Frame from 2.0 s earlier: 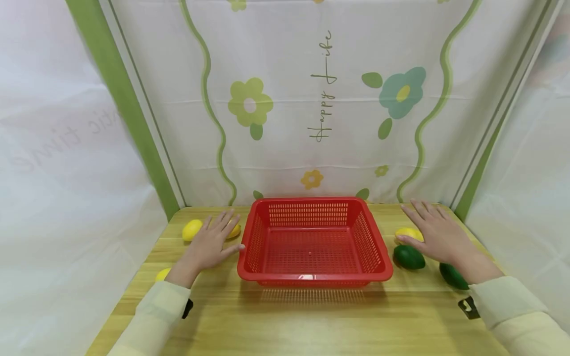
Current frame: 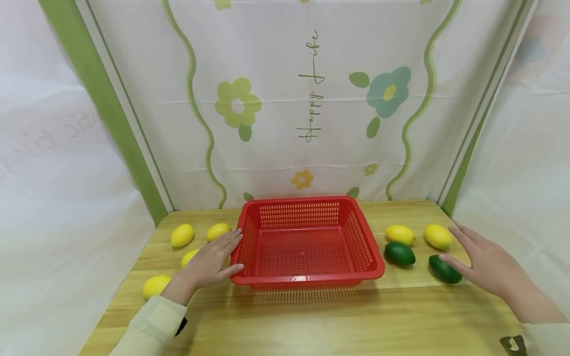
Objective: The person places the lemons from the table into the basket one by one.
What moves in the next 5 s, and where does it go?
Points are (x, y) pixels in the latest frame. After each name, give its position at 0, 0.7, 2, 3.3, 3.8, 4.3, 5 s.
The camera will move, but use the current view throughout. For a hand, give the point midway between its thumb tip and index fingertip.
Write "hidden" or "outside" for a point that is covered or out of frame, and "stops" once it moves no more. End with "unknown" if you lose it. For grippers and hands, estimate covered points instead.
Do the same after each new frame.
dark green lemon: (445, 269) (445, 269) (443, 267) (440, 266) (444, 260) (440, 248) (436, 235)
right hand: (449, 244) (442, 262) (437, 267) (438, 267) (441, 260) (433, 247) (437, 236)

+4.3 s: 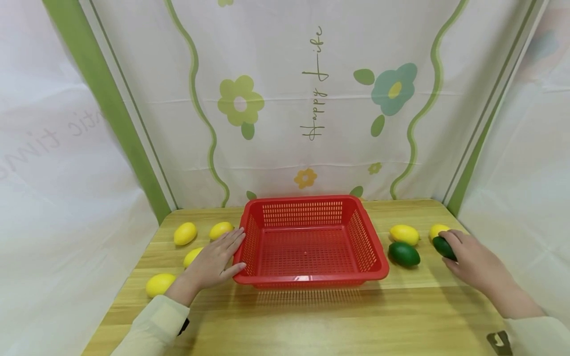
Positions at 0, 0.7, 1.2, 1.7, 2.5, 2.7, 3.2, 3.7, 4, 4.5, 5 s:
dark green lemon: (447, 248) (443, 235) (438, 228) (430, 224) (414, 217) (408, 216) (391, 215) (375, 217) (365, 218) (350, 220) (335, 222)
right hand: (439, 248) (443, 236) (438, 229) (430, 225) (414, 218) (407, 216) (390, 216) (371, 218) (361, 220) (346, 222) (331, 227)

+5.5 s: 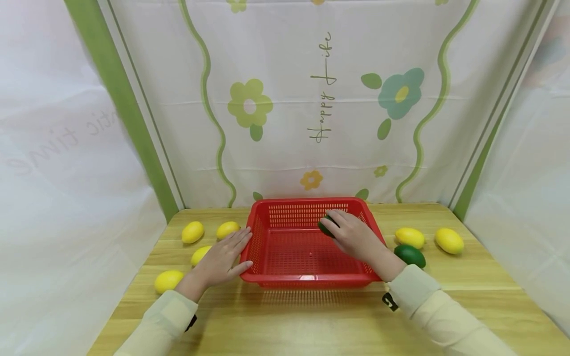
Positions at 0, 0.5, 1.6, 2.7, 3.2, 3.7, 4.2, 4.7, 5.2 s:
dark green lemon: (330, 226) (324, 231) (323, 238) (316, 229) (345, 239) stops
right hand: (326, 231) (318, 235) (318, 243) (321, 243) (324, 241) (332, 237) (348, 229) (368, 225) (387, 226)

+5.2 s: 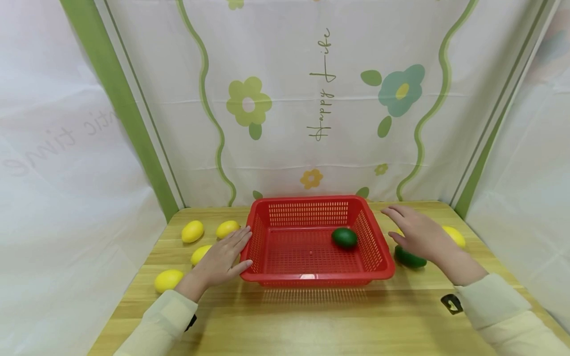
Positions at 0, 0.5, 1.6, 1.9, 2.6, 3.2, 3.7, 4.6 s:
right hand: (388, 225) (400, 234) (403, 252) stops

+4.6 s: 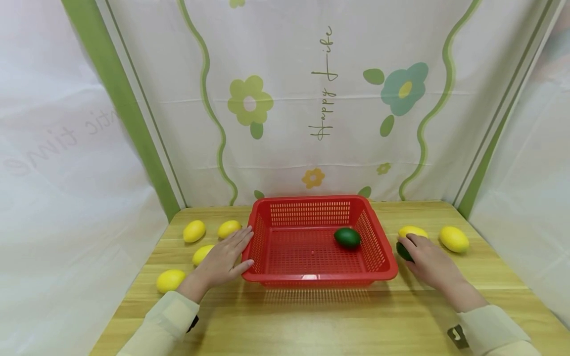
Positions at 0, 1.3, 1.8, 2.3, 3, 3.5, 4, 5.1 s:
dark green lemon: (409, 250) (410, 232) (408, 227) (404, 222) (390, 218) (379, 218) (365, 218) (334, 224)
right hand: (405, 251) (407, 232) (405, 229) (401, 226) (389, 221) (374, 220) (360, 221) (330, 228)

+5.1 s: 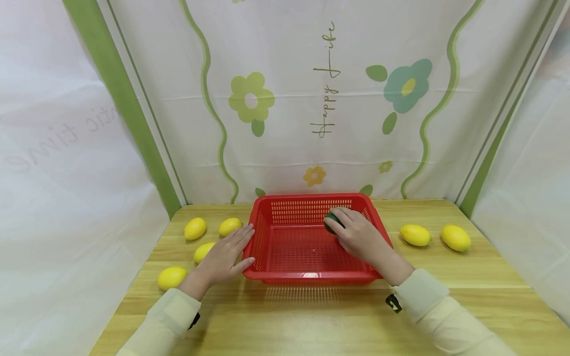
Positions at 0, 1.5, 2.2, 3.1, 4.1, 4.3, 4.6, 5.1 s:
dark green lemon: (336, 222) (328, 232) (328, 233) (318, 224) stops
right hand: (331, 226) (323, 236) (323, 236) (325, 235) (352, 221) (363, 215) (380, 212) (402, 215)

